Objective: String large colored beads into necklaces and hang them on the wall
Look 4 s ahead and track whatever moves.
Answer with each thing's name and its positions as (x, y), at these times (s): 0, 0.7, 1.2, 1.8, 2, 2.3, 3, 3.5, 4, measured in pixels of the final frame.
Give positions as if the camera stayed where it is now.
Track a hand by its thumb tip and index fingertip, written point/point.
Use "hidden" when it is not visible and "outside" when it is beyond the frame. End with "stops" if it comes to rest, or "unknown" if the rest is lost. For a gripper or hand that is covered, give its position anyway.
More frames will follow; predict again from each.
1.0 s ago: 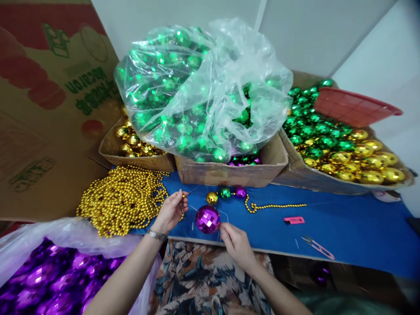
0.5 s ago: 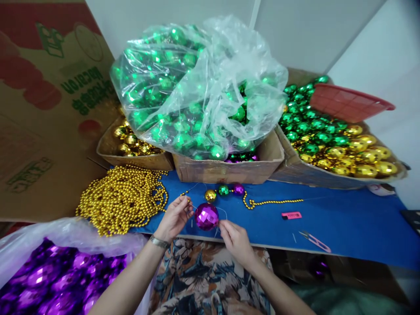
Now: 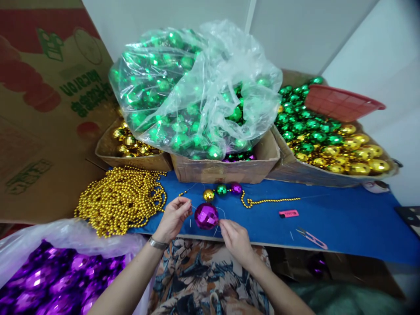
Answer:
large purple faceted bead: (206, 217) (215, 222) hidden hidden hidden hidden (211, 199) stops
long needle with thread: (194, 208) (212, 209) (215, 198) (402, 206) (382, 200) (359, 193) (328, 184) (293, 177) (266, 183)
small gold spacer bead: (196, 204) (211, 207) hidden hidden hidden hidden (212, 212) stops
left hand: (191, 203)/(189, 203) (207, 209)/(209, 208) (230, 234)/(232, 219) (219, 217)/(223, 209) (209, 213)/(214, 209) (205, 215)/(210, 204) (232, 179)/(242, 171) (188, 192)/(190, 187) (232, 164)/(237, 161)
right hand: (222, 226)/(217, 226) (218, 218)/(212, 214) (228, 223)/(224, 231) (385, 215)/(374, 219) outside outside (318, 201)/(306, 197) (288, 200)/(279, 197) (273, 204)/(263, 201)

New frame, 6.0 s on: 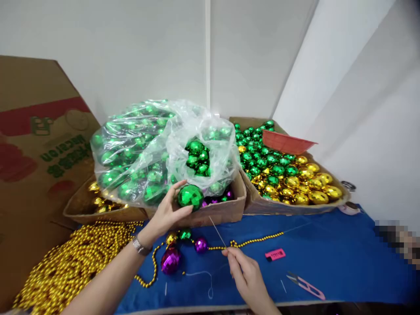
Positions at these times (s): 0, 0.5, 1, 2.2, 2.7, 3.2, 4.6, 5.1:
long needle with thread: (219, 234) (206, 243) (206, 247) (212, 262) (212, 262) (211, 261) (210, 267) (208, 266)
large green faceted bead: (190, 198) (175, 224) (178, 230) (194, 252) (195, 252) (196, 248) (194, 254) (191, 252)
left hand: (191, 205)/(188, 183) (165, 217)/(181, 216) (168, 222)/(184, 224) (192, 261)/(197, 231) (192, 261)/(198, 231) (192, 252)/(194, 229) (193, 258)/(194, 233) (188, 254)/(189, 229)
right hand: (231, 257)/(222, 256) (226, 264)/(217, 262) (226, 263)/(219, 261) (221, 268)/(214, 269) (221, 269)/(214, 270) (221, 270)/(213, 272) (220, 277)/(212, 280) (219, 276)/(212, 280)

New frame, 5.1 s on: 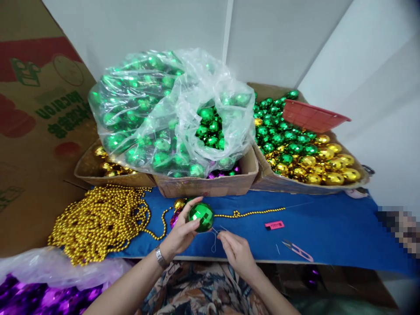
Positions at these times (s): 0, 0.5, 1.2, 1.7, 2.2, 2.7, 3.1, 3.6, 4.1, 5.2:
long needle with thread: (215, 229) (211, 222) (213, 224) (210, 222) (219, 221) (211, 228) (211, 229) (212, 232) stops
large green faceted bead: (201, 217) (189, 212) (198, 224) (195, 220) (185, 209) (185, 207) (192, 214) (198, 222) stops
left hand: (198, 218)/(198, 197) (197, 220)/(191, 199) (202, 232)/(206, 209) (202, 230)/(205, 209) (192, 218)/(187, 196) (175, 199)/(186, 197) (184, 210)/(190, 200) (193, 225)/(196, 204) (194, 234)/(197, 206) (193, 230)/(197, 206)
right hand: (225, 238)/(218, 240) (231, 235)/(225, 232) (227, 231)/(224, 232) (225, 229)/(222, 232) (235, 230)/(230, 230) (229, 242)/(225, 242) (223, 238)/(218, 238) (220, 239)/(214, 237) stops

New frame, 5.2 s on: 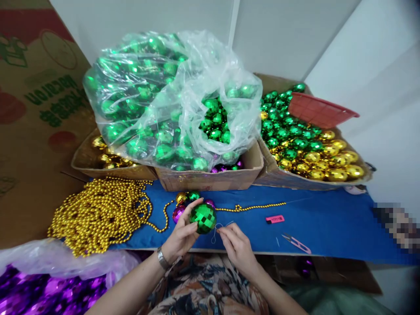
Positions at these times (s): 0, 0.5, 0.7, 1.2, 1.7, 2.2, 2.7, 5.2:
long needle with thread: (216, 227) (202, 210) (202, 210) (196, 214) (191, 213) (194, 215) (210, 214) (203, 205)
large green faceted bead: (203, 218) (216, 225) (216, 224) (209, 227) (203, 225) (205, 225) (215, 223) (186, 228)
small gold spacer bead: hidden hidden hidden hidden (186, 207) (191, 212) hidden (201, 226)
left hand: (199, 224)/(202, 200) (175, 201)/(177, 197) (156, 189)/(157, 187) (159, 189)/(159, 188) (183, 207)/(185, 203) (189, 211)/(191, 207) (208, 220)/(208, 218) (117, 159)/(106, 146)
right hand: (224, 234)/(216, 230) (227, 233)/(224, 239) (226, 234)/(224, 239) (221, 236)/(218, 240) (219, 235)/(214, 237) (222, 234)/(217, 236) (228, 228)/(222, 218) (214, 223)/(206, 217)

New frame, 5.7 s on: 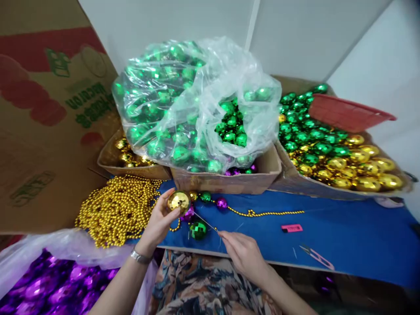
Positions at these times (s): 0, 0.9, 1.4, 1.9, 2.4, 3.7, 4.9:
long needle with thread: (206, 222) (216, 228) (224, 232) (224, 232) (210, 213) (202, 214) (238, 222)
large gold faceted bead: (179, 204) (188, 205) (207, 220) (207, 220) (223, 226) (212, 226) (236, 231)
left hand: (179, 208)/(173, 190) (180, 201)/(197, 202) (198, 217)/(204, 211) (198, 217)/(205, 212) (175, 192)/(175, 190) (196, 211)/(197, 205) (236, 230)/(239, 214)
right hand: (227, 242)/(218, 236) (237, 245)/(228, 239) (234, 241)/(225, 236) (233, 242)/(225, 238) (239, 241)/(233, 243) (231, 240)/(227, 242) (251, 230)/(241, 227)

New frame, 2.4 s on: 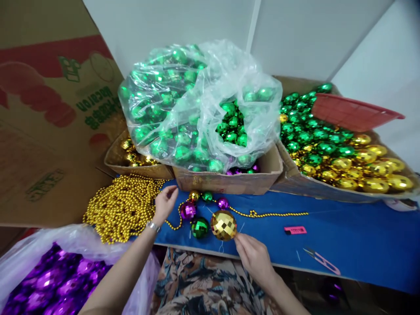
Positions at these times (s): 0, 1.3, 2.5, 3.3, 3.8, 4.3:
long needle with thread: (211, 212) (203, 213) (238, 221) (322, 207) (276, 204) (241, 206)
large gold faceted bead: (224, 226) (213, 227) (234, 231) (226, 224) stops
small gold spacer bead: hidden (199, 208) hidden (244, 224) (244, 224) hidden
left hand: (177, 192)/(177, 189) (197, 210)/(197, 204) (235, 228)/(239, 213) (239, 173)/(243, 168) (250, 145)/(248, 133) (220, 160)/(224, 159)
right hand: (238, 240)/(233, 242) (231, 239)/(227, 241) (250, 229)/(241, 226) (314, 227)/(300, 219) (284, 226)/(268, 220) (262, 232)/(252, 224)

